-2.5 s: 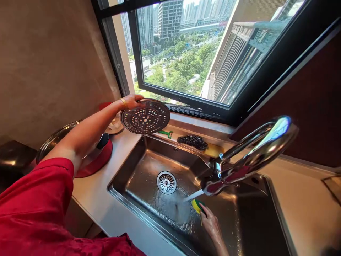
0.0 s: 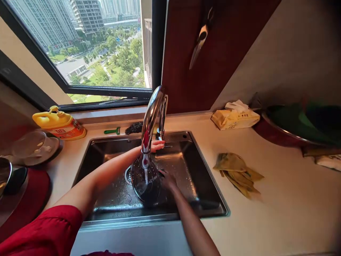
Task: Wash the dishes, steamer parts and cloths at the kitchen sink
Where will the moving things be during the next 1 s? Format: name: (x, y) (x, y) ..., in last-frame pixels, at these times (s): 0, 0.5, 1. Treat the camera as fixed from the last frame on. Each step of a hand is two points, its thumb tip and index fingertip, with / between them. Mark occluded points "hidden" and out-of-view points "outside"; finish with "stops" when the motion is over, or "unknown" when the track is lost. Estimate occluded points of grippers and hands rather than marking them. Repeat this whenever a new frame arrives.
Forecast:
perforated metal steamer plate: (146, 181) (125, 178) hidden
left hand: (163, 146)/(164, 141) (126, 192)/(124, 180) unknown
right hand: (162, 178)/(158, 171) (157, 188)/(152, 181) (161, 183)/(157, 178)

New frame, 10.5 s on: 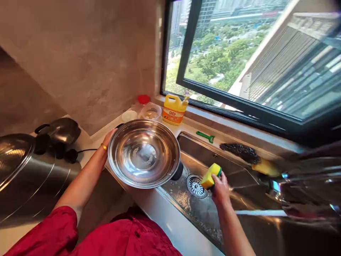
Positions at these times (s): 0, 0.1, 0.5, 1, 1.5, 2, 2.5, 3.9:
yellow and green sponge: (212, 176) (212, 161) (150, 146) (150, 143) (150, 140) (162, 177) (155, 149) (149, 148)
left hand: (119, 128)/(121, 132) (118, 130)/(122, 134) (125, 131)/(126, 125) (125, 128)/(130, 126) stops
right hand: (210, 173)/(218, 169) (209, 159)/(221, 152) (148, 146)/(150, 139) unknown

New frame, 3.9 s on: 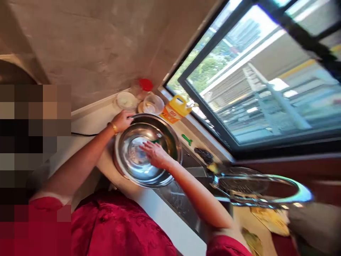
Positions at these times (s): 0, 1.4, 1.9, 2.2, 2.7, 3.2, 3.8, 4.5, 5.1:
yellow and green sponge: (152, 146) (160, 145) stops
wide steel pot with red base: (148, 150) (136, 151) (141, 152) (145, 151) (152, 149) stops
steel wool scourer: (204, 155) hidden hidden hidden (216, 144) (150, 159) (155, 167) (154, 166) (150, 151)
left hand: (132, 119)/(135, 115) (132, 119)/(128, 116) (134, 119)/(130, 114) (137, 118)/(134, 114) (135, 118)/(138, 114) stops

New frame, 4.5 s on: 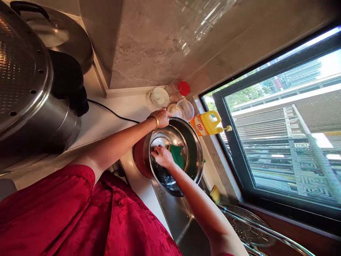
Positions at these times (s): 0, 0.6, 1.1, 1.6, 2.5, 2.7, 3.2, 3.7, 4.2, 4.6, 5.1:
wide steel pot with red base: (174, 156) (174, 154) (175, 155) (176, 154) (176, 153) (176, 152) (172, 152) (168, 150) (171, 153) (173, 156) (174, 155)
steel wool scourer: (163, 171) (164, 156) (164, 153) (165, 153) (172, 169) (162, 164) (161, 165) (155, 161) (157, 137) (159, 143) (154, 143)
left hand: (168, 119)/(171, 119) (167, 119)/(170, 119) (167, 119)/(170, 119) (167, 118)/(171, 118) (167, 117)/(170, 115) (167, 116)/(169, 115) (167, 116)/(169, 114) (173, 158)/(160, 144) (157, 153)/(166, 150) (156, 162)/(157, 161) (159, 157)/(162, 156)
right hand: (154, 147)/(155, 149) (161, 151)/(156, 142) (160, 149)/(159, 142) (161, 149)/(158, 141) (169, 154)/(166, 146) (165, 159)/(161, 149) (156, 147)/(157, 142) (197, 159)/(204, 152) (200, 162)/(205, 152) (200, 161)/(203, 152) (203, 161)/(202, 152)

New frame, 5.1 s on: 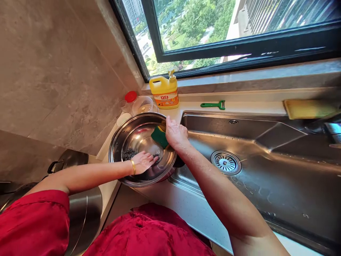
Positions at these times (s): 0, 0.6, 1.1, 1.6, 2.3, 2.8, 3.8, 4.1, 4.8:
steel wool scourer: (134, 156) (135, 158) (135, 147) (133, 156) (134, 149) (133, 154) (134, 145) (139, 144) (134, 148)
left hand: (152, 160)/(159, 156) (152, 161)/(160, 156) (152, 158)/(159, 153) (153, 161)/(161, 155) (149, 157)/(157, 152) (146, 164)/(156, 163) (143, 162)/(142, 162) (149, 161)/(148, 161) (146, 163)/(145, 164)

